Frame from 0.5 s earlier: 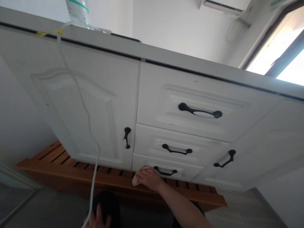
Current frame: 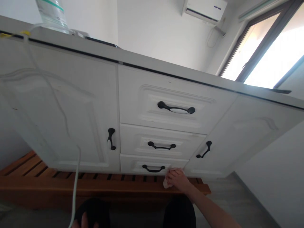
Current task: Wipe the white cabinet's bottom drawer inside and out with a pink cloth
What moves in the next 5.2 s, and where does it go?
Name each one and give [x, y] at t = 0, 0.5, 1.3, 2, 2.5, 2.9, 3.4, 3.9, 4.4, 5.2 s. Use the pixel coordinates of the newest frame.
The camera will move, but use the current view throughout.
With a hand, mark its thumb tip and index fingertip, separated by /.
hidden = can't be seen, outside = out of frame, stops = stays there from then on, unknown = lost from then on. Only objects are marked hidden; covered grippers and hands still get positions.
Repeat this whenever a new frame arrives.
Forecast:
pink patterned cloth: [170, 177] [175, 198] [149, 215] [141, 227] [140, 227] outside outside outside [143, 205] [141, 204]
right hand: [169, 180]/[166, 179] [177, 191]/[175, 190] outside/[157, 204] outside/[145, 212] [162, 216]/[165, 220] outside/[153, 225] [159, 225]/[163, 225] [173, 220]/[174, 223] [177, 199]/[173, 199] [175, 198]/[175, 201]

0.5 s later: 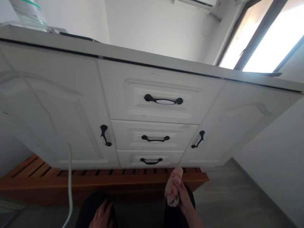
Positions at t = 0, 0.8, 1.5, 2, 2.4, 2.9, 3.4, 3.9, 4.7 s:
pink patterned cloth: [173, 187] [146, 203] [138, 214] [138, 214] [151, 217] [154, 219] [158, 221] [142, 195] [139, 194]
right hand: [174, 181]/[173, 180] [154, 216]/[155, 193] outside/[142, 200] [159, 203]/[162, 206] [145, 215]/[149, 211] [154, 211]/[158, 210] [167, 205]/[168, 207] [174, 188]/[169, 188] [171, 187]/[171, 190]

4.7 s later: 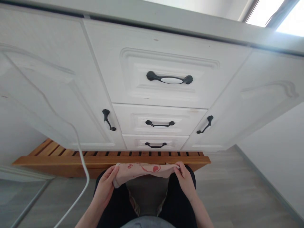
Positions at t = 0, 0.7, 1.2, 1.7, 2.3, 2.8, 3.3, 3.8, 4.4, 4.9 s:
pink patterned cloth: [145, 172] [144, 175] [145, 172] [145, 179] [147, 180] [149, 179] [146, 175] [149, 175] [151, 181] [150, 186]
left hand: [119, 168]/[120, 166] [116, 170]/[118, 169] [117, 170]/[119, 167] [119, 172]/[119, 171] [127, 169]/[126, 167] [146, 178]/[146, 171] [144, 174]/[142, 169] [142, 174]/[145, 171] [137, 171]/[138, 167] [136, 170]/[137, 167]
right hand: [175, 167]/[175, 170] [175, 171]/[172, 164] [177, 171]/[175, 166] [175, 175]/[170, 172] [171, 168]/[171, 171] [152, 172]/[152, 171] [151, 178]/[147, 172] [157, 182]/[155, 173] [162, 173]/[162, 163] [158, 179]/[151, 178]

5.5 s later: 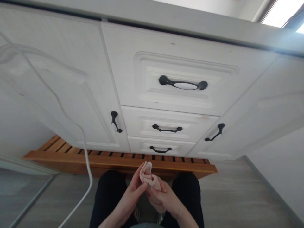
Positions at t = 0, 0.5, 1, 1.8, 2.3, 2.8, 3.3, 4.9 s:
pink patterned cloth: [151, 181] [153, 192] [151, 188] [154, 197] [153, 177] [155, 184] [158, 201] [147, 175]
left hand: [146, 181]/[144, 165] [146, 179]/[149, 171] [144, 179]/[147, 172] [150, 190]/[149, 189] [141, 174]/[142, 174] [143, 177]/[145, 179] [147, 182]/[149, 176] [151, 176]/[149, 166]
right hand: [151, 187]/[146, 175] [155, 180]/[154, 176] [156, 182]/[157, 170] [150, 214]/[147, 193] [164, 190]/[163, 170] [162, 188]/[160, 176] [164, 189]/[163, 184] [149, 186]/[146, 183]

